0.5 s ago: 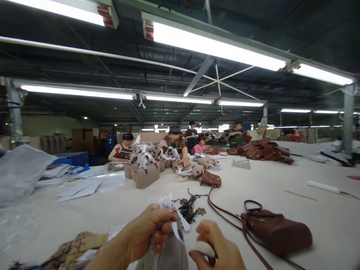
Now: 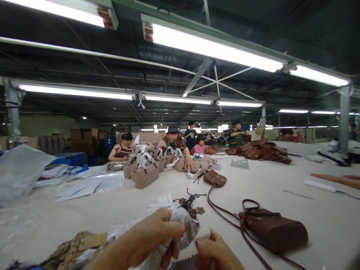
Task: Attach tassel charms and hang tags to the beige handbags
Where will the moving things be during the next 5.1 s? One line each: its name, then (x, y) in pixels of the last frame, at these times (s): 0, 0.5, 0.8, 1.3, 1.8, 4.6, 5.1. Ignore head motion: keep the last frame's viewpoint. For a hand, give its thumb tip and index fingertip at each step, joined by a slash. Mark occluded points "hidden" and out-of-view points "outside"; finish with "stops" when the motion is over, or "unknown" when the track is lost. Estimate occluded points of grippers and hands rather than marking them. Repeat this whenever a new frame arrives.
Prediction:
beige handbag with white-wrapped handles: (180, 251) (188, 237) (179, 243) (168, 247) (166, 258) (173, 239) (177, 242)
small white sticker strip: (190, 246) (181, 245) (176, 244) (167, 243) hidden (161, 217) (160, 220)
left hand: (187, 229)/(186, 234) (181, 222)/(176, 240) (168, 214)/(161, 216) (162, 213)/(160, 228) (160, 213)/(160, 217) unknown
right hand: (199, 244)/(195, 238) (167, 249)/(167, 263) (163, 226)/(164, 236) (167, 246)/(167, 241) unknown

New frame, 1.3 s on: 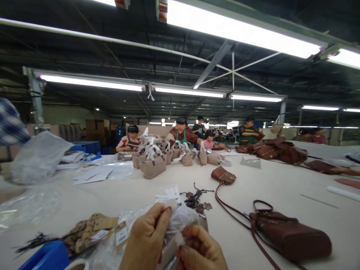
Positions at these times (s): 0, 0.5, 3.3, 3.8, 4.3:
beige handbag with white-wrapped handles: (180, 244) (179, 256) (188, 239) (192, 243) (196, 246)
small white sticker strip: (179, 240) hidden (175, 213) (173, 217) (172, 220)
left hand: (174, 208)/(172, 223) (172, 208)/(172, 212) unknown

